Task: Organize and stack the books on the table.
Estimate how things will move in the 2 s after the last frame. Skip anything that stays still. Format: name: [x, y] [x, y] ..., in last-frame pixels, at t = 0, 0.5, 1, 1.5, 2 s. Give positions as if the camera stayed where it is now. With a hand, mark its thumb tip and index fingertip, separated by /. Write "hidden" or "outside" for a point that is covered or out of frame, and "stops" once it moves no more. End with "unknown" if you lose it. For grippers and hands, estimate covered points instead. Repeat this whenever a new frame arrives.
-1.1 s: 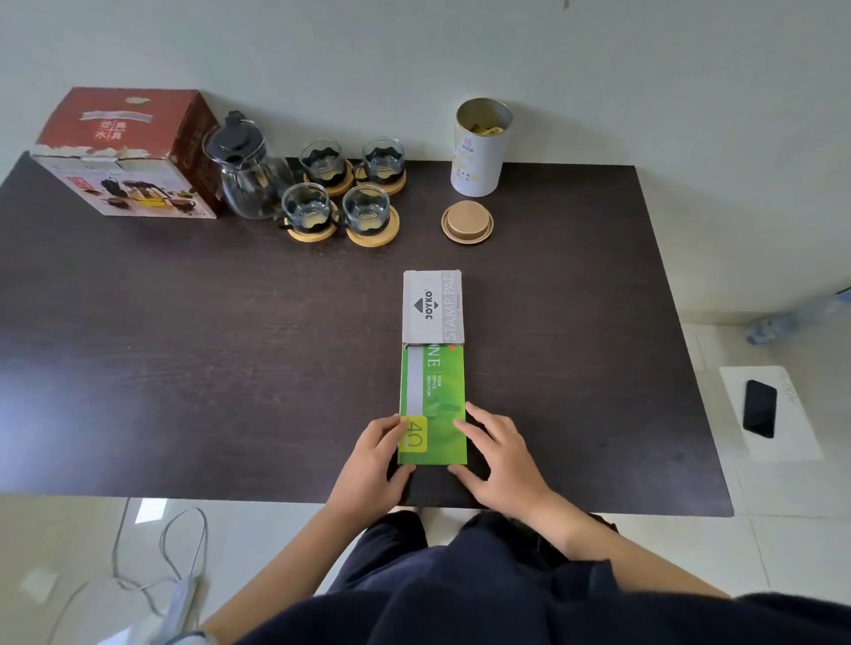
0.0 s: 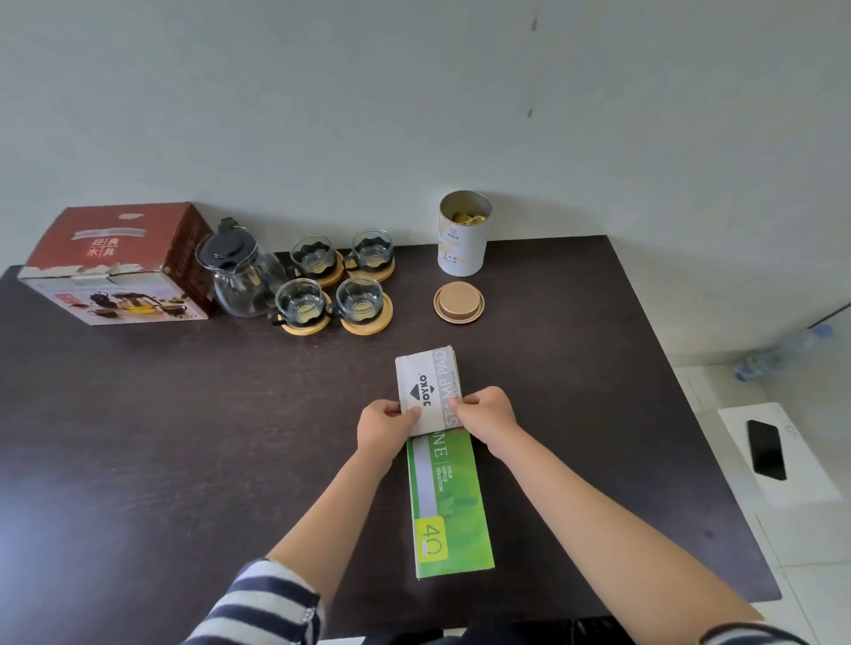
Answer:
stack of green paper pack and white Joyko pad: [443, 459] [483, 407] [564, 314] [553, 306] [566, 293]
left hand: [418, 408]/[406, 411] [458, 358]/[443, 359] [549, 268]/[536, 273] [537, 263]/[529, 273] [540, 236]/[545, 241]
right hand: [452, 400]/[453, 410] [493, 352]/[488, 351] [573, 268]/[569, 268] [564, 264]/[567, 274] [566, 252]/[562, 247]

